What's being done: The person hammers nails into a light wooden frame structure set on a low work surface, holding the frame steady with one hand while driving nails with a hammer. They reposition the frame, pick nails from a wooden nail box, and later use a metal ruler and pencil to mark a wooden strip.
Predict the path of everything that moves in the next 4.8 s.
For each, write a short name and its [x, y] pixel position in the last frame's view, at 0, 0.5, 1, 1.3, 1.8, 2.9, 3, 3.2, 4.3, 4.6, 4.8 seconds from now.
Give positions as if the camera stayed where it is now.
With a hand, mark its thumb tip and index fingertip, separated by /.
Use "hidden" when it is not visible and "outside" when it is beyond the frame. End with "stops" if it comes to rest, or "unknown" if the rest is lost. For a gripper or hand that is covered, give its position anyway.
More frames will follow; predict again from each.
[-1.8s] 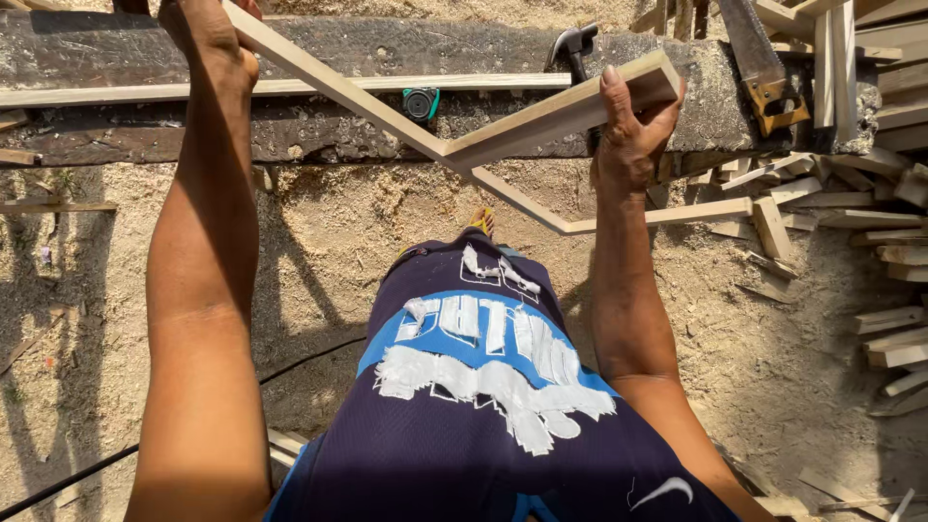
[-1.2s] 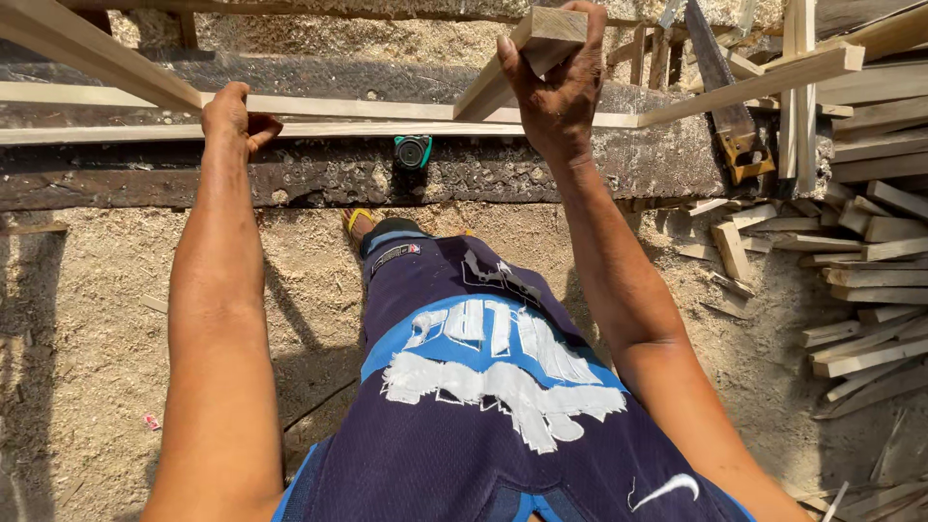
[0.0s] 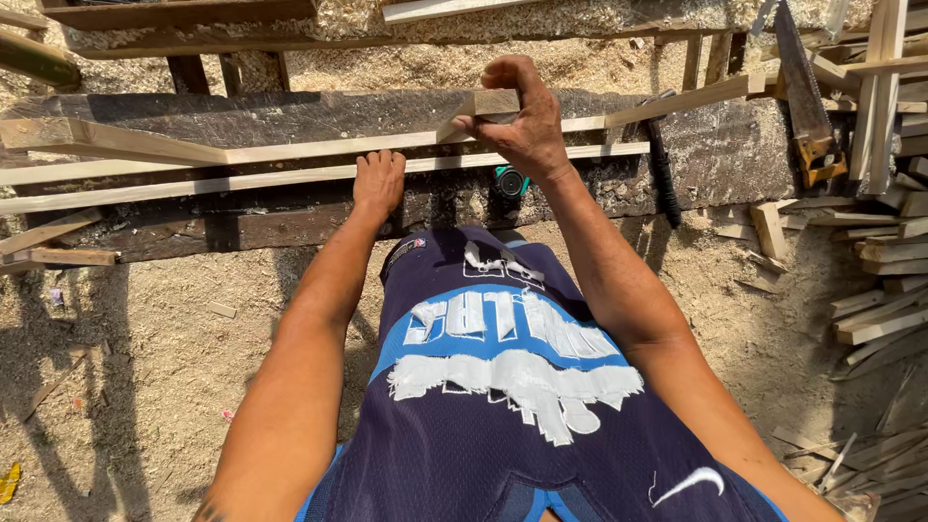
long light wooden strip: [319, 174] [332, 172] [384, 159] [416, 168] [505, 221] [419, 191] [421, 180] [459, 113] [391, 102] [385, 110] [378, 109]
left hand: [399, 163]/[398, 146] [411, 167]/[400, 151] [403, 157]/[400, 147] [411, 175]/[414, 159] [476, 233]/[495, 210] [200, 149]/[200, 119] [189, 139]/[187, 114] [160, 110]/[162, 69] [102, 118]/[81, 143] [100, 125]/[112, 126] [134, 123]/[134, 122]
right hand: [451, 129]/[486, 71] [497, 141]/[542, 80] [578, 175]/[603, 154] [587, 185]/[597, 173] [538, 249]/[541, 225] [569, 223]/[591, 194] [577, 208]/[603, 182] [587, 118]/[616, 88] [575, 107]/[594, 71] [551, 115]/[572, 81] [554, 115]/[572, 77]

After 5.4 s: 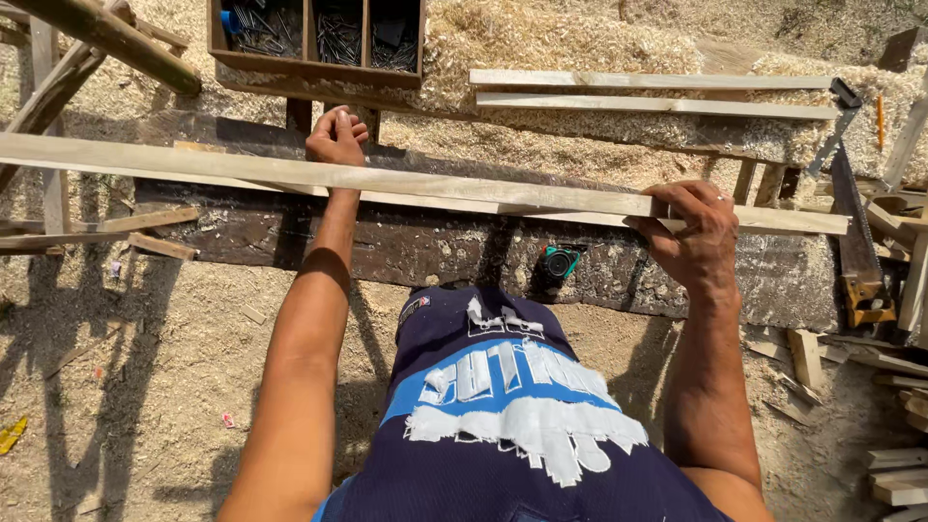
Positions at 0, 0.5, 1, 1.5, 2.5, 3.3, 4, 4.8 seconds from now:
long light wooden strip: [413, 184] [416, 230] [424, 229] [439, 211] [497, 171] [483, 168] stops
left hand: [338, 98]/[346, 94] [347, 8]/outside [349, 12]/[347, 23] outside [671, 136]/[672, 149] [687, 132]/[674, 60] [688, 124]/[677, 62] [645, 89]/[651, 117]
right hand: [626, 223]/[644, 198] [661, 238]/[673, 210] [662, 241]/[668, 206] [641, 224]/[653, 195] [656, 187]/[674, 150] [705, 155]/[715, 122] [699, 123]/[691, 103] [724, 119]/[700, 128]

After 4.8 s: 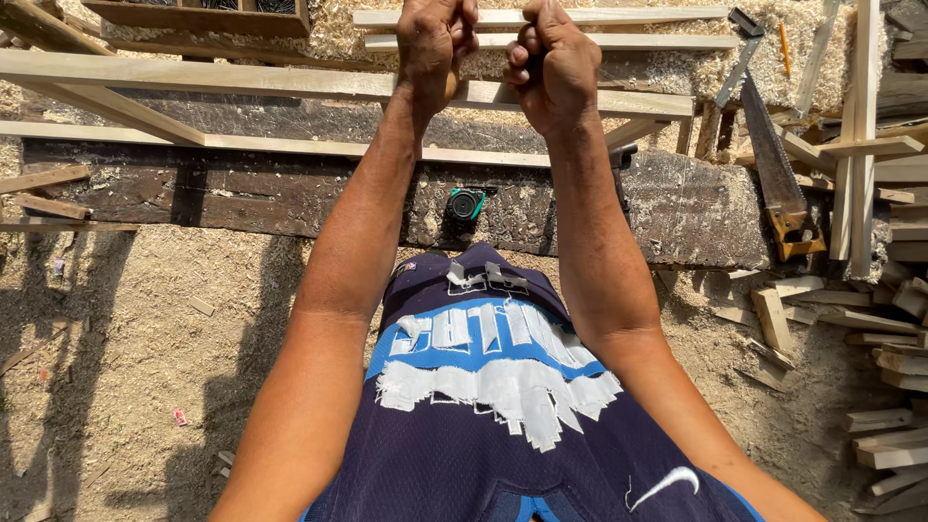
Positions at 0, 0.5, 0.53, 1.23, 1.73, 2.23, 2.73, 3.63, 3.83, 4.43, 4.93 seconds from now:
long light wooden strip: [336, 84] [336, 84] [336, 84] [399, 84] [519, 107] [631, 106] stops
black claw hammer: [622, 171] [622, 171] [622, 171] [622, 171] [622, 171] [622, 171] [612, 185] [768, 145] [773, 144] [894, 140] [734, 149]
single steel nail: hidden hidden hidden hidden hidden hidden [672, 94] [657, 93] [659, 99] [651, 97] hidden
left hand: outside/[478, 0] outside outside [512, 0]/[518, 15] unknown
right hand: outside/[526, 7] [474, 27]/[474, 46] [483, 25]/[483, 47] [562, 92]/[574, 81] [624, 105]/[612, 83] [653, 165]/[641, 168] [607, 188]/[632, 180] [820, 154]/[776, 188] [825, 155]/[783, 197] outside/[886, 212] [773, 167]/[742, 204]

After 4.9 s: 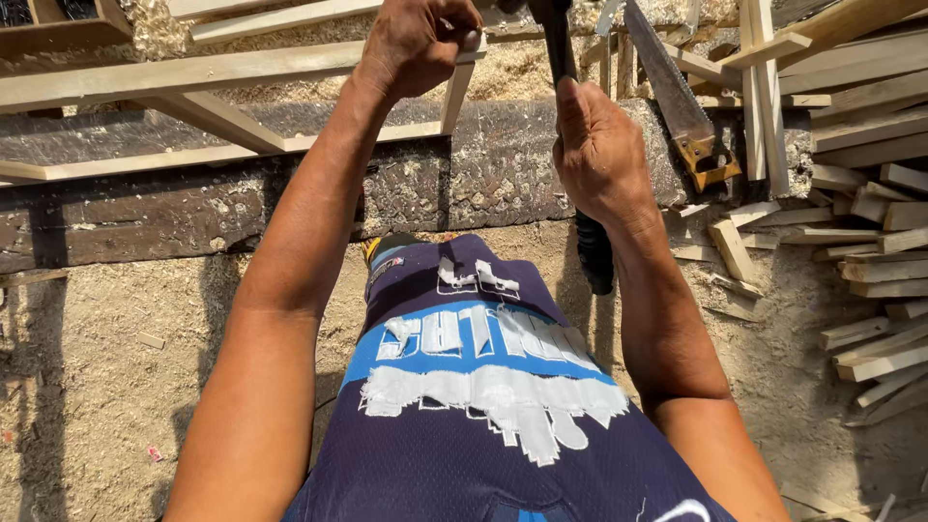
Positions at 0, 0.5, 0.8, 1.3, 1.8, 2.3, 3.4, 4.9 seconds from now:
long light wooden strip: [239, 68] [256, 82] [262, 84] [260, 78] [257, 80] [247, 76] [230, 77] [230, 76]
black claw hammer: [566, 84] [557, 129] [564, 139] [570, 135] [558, 127] [547, 124] [522, 144] [507, 124]
left hand: [463, 41]/[469, 38] [459, 75]/[447, 60] [457, 77]/[448, 45] [452, 73]/[444, 46] [454, 76]/[448, 47] [452, 72]/[440, 48] [467, 69]/[462, 44] [447, 69]/[451, 43]
right hand: [569, 98]/[571, 145] [542, 127]/[540, 167] [544, 136]/[541, 168] [546, 130]/[542, 166] [530, 113]/[537, 154] [529, 112]/[538, 154] [514, 110]/[520, 147] [517, 113]/[520, 144]

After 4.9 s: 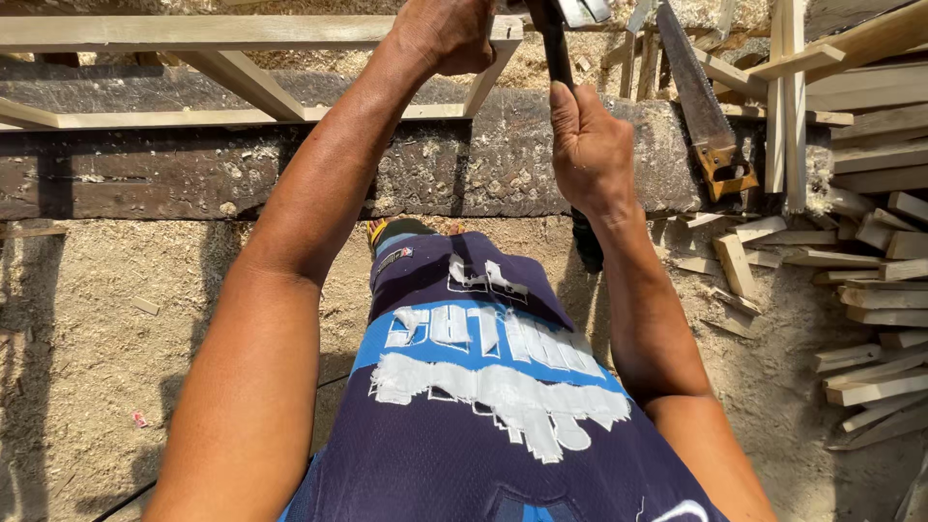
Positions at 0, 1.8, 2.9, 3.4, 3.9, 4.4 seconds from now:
light wooden frame with upright posts: [239, 117] [2, 100] stops
long light wooden strip: [261, 32] [114, 31] stops
black claw hammer: [563, 84] outside outside [327, 29] [215, 25] [172, 5]
single steel nail: hidden hidden hidden [188, 16] [207, 22] [212, 30]
left hand: [479, 47]/[487, 21] outside outside [189, 3]/outside outside [195, 4]/[210, 10]
right hand: [554, 91]/[551, 126] outside outside [298, 13]/[328, 70] [185, 65]/[259, 113] [135, 65]/[232, 101]

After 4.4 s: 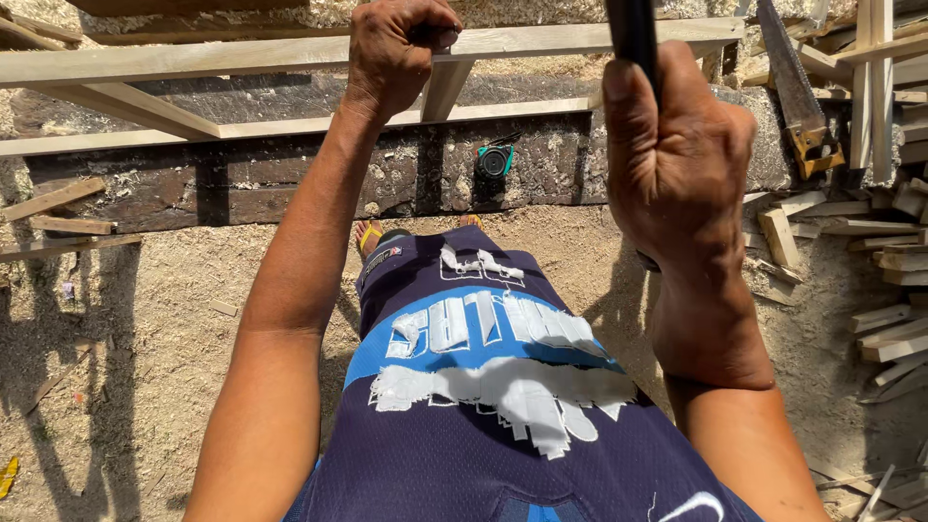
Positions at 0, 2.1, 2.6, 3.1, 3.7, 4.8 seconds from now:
light wooden frame with upright posts: [394, 119] hidden [372, 128] stops
long light wooden strip: [336, 51] hidden [302, 44] [302, 45] [311, 47] [314, 49]
black claw hammer: [635, 46] [559, 143] [540, 140] [530, 143] [539, 148] [636, 66]
right hand: [622, 99]/[618, 120] [559, 136]/[546, 179] [541, 110]/[525, 151] [537, 112]/[521, 154] [534, 143]/[537, 188] [587, 102]/[593, 119]

